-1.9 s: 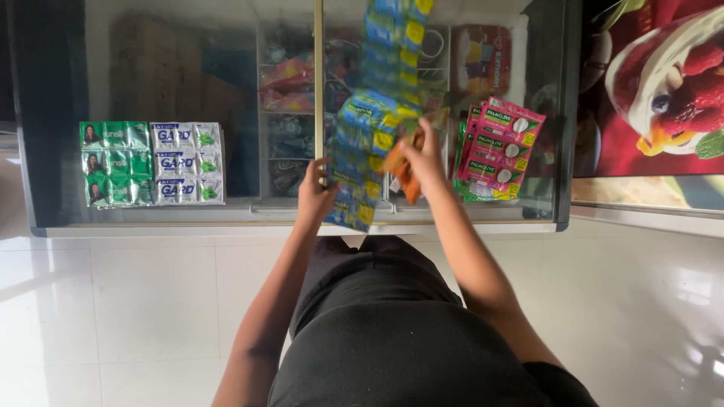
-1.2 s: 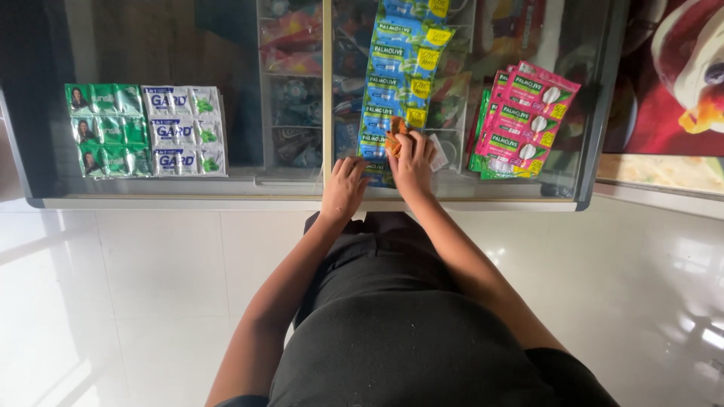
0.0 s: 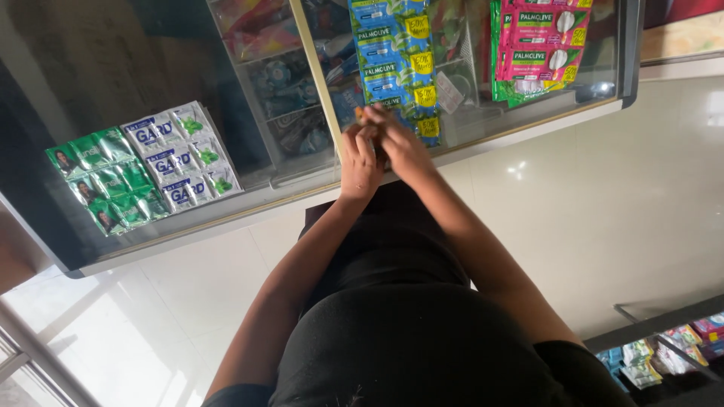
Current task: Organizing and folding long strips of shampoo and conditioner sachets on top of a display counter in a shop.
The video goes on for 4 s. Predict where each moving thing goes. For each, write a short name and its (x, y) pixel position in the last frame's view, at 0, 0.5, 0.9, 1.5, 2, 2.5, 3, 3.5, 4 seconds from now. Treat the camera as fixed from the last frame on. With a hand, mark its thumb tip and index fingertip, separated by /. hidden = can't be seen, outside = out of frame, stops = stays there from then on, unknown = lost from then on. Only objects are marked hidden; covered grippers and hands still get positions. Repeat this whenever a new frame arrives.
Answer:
blue Palmolive sachet strip: (394, 57) (395, 54) (394, 49) (397, 40) (415, 56) (417, 57) (416, 52) (414, 50) (413, 46)
small orange cloth: (366, 119) (380, 139) (386, 144) (415, 123) (409, 110) (419, 96) (421, 72) (417, 51) (422, 39)
left hand: (377, 151)/(368, 126) (379, 153)/(371, 126) (388, 155)/(376, 127) (386, 132)/(357, 114) (406, 159)/(390, 139) (408, 159)/(393, 135) (409, 160)/(394, 136) (409, 160)/(384, 137) (409, 160)/(399, 143)
right hand: (384, 136)/(372, 118) (390, 161)/(380, 144) (401, 156)/(391, 141) (421, 138)/(408, 112) (423, 118)/(405, 109) (426, 109)/(412, 104) (428, 85)/(410, 81) (431, 67)/(415, 53) (432, 48)/(419, 36)

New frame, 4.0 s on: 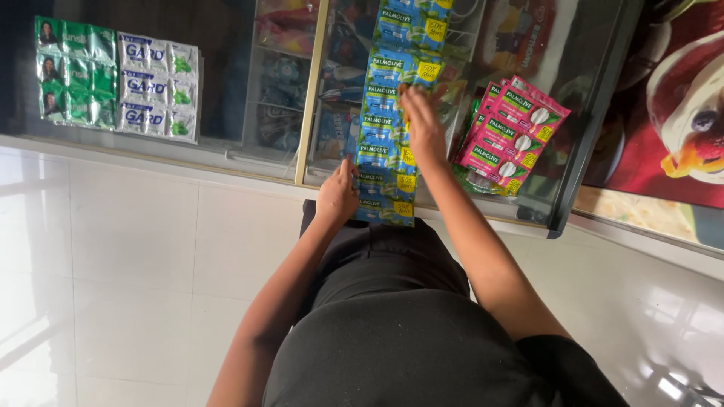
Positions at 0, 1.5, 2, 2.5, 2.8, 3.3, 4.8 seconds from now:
blue Palmolive sachet strip: (396, 99) (391, 96) (393, 98) (392, 95) (393, 91) (388, 83) (363, 77)
small orange cloth: (406, 98) (371, 138) (387, 132) (405, 139) (353, 150) (389, 172) (368, 132)
left hand: (354, 191)/(352, 172) (355, 189)/(358, 126) (350, 193)/(355, 124) (349, 194)/(353, 125) (348, 189)/(350, 125) (353, 167)/(364, 109) (330, 189)/(337, 127)
right hand: (412, 110)/(404, 94) (362, 152)/(364, 135) (380, 148)/(384, 127) (399, 153)/(409, 136) (354, 162)/(354, 138) (386, 185)/(395, 165) (363, 147)/(367, 125)

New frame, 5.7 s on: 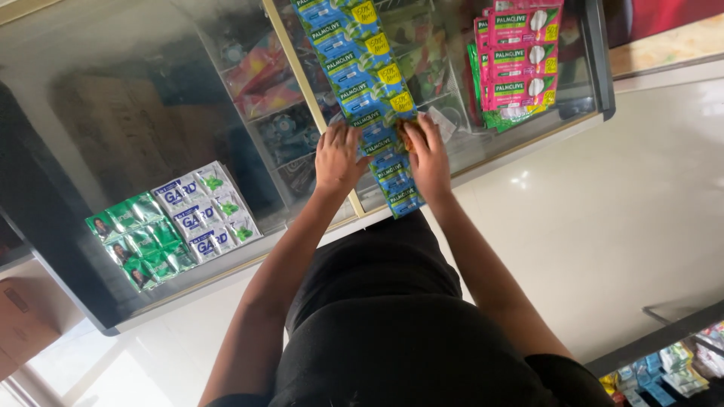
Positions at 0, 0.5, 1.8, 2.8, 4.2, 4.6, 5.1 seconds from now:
blue Palmolive sachet strip: (369, 86) (363, 79) (358, 64) (358, 71) (401, 139) (401, 136) (398, 133)
small orange cloth: (406, 133) (361, 122) (386, 114) (332, 68) (366, 125) (400, 159) (411, 151)
left hand: (372, 160)/(362, 137) (370, 161)/(340, 110) (360, 144)/(342, 109) (372, 160)/(341, 108) (398, 191)/(376, 138) (389, 167)/(382, 129) (384, 155)/(381, 121)
right hand: (414, 148)/(409, 124) (368, 134)/(355, 123) (395, 121)/(378, 104) (344, 75)/(329, 57) (377, 133)/(363, 118) (406, 172)/(393, 155) (417, 167)/(403, 153)

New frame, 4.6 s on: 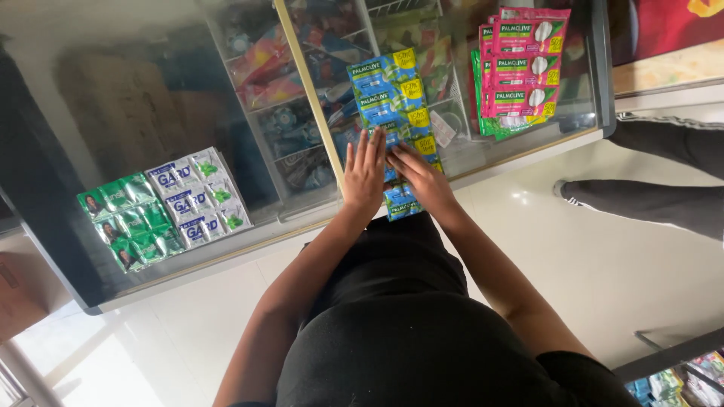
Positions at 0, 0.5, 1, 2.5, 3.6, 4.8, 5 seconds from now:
blue Palmolive sachet strip: (398, 136) (397, 133) (396, 129) (418, 151) stops
small orange cloth: (396, 158) (408, 151) (406, 117) (426, 153) (415, 152) (427, 133) (439, 97)
left hand: (384, 166)/(379, 127) (382, 154)/(380, 120) (383, 162)/(381, 125) (409, 209)/(406, 170) (412, 208)/(408, 169) (414, 207)/(411, 163) (414, 207)/(412, 163)
right hand: (401, 171)/(389, 154) (413, 168)/(399, 153) (407, 132)/(400, 116) (422, 168)/(422, 147) (421, 169)/(413, 151) (434, 147)/(424, 131) (446, 110)/(442, 90)

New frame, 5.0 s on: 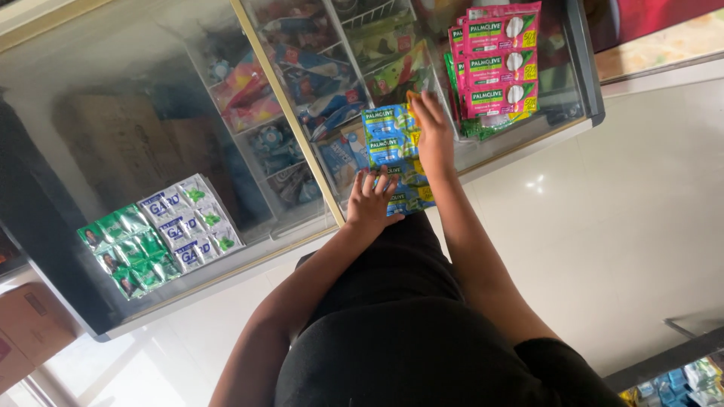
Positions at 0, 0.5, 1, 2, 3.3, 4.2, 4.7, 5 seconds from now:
blue Palmolive sachet strip: (398, 161) (402, 161) (400, 160) (467, 209) (383, 155) (384, 114) (380, 113) (379, 117)
small orange cloth: (414, 106) (421, 159) (421, 163) (456, 232) (409, 206) hidden hidden (346, 188)
left hand: (402, 216)/(395, 173) (402, 219)/(396, 175) (404, 205)/(391, 161) (460, 200)/(479, 196) (368, 233)/(375, 230) (345, 239)/(353, 236) (346, 224)/(348, 215) (341, 230)/(349, 213)
right hand: (423, 118)/(415, 99) (431, 177)/(418, 155) (435, 173)/(421, 155) (439, 217)/(446, 212) (408, 215)/(383, 187) (397, 181)/(376, 162) (352, 186)/(354, 181) (350, 183)/(349, 178)

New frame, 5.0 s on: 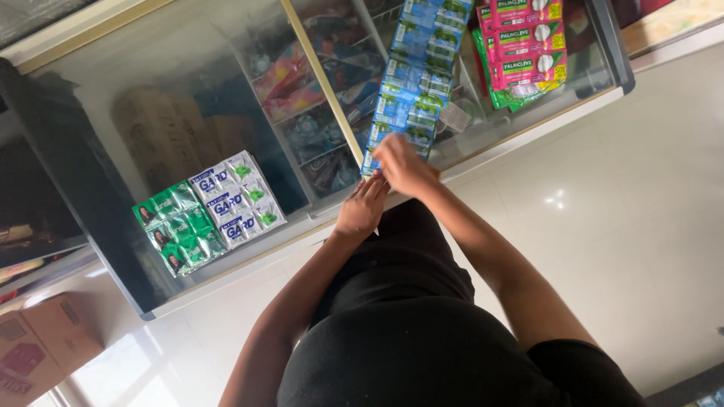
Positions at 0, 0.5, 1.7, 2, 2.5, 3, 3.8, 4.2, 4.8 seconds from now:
blue Palmolive sachet strip: (416, 81) (416, 85) (421, 84) (421, 82) (428, 71) (434, 51) (426, 77) stops
small orange cloth: (385, 155) (382, 173) (398, 142) (407, 111) (392, 103) (426, 77) (431, 90) (430, 102) (428, 61)
left hand: (380, 198)/(388, 180) (381, 199)/(385, 186) (382, 184)/(384, 183) (383, 185)/(384, 183) (385, 181)/(385, 181) (394, 164)/(392, 165) (429, 149)/(388, 134) stops
right hand: (388, 151)/(388, 144) (380, 173)/(368, 167) (402, 144)/(396, 139) (406, 122)/(400, 117) (395, 112)/(392, 108) (426, 87)/(420, 76) (437, 92)/(430, 89) (439, 102)/(435, 102) (426, 67)/(422, 62)

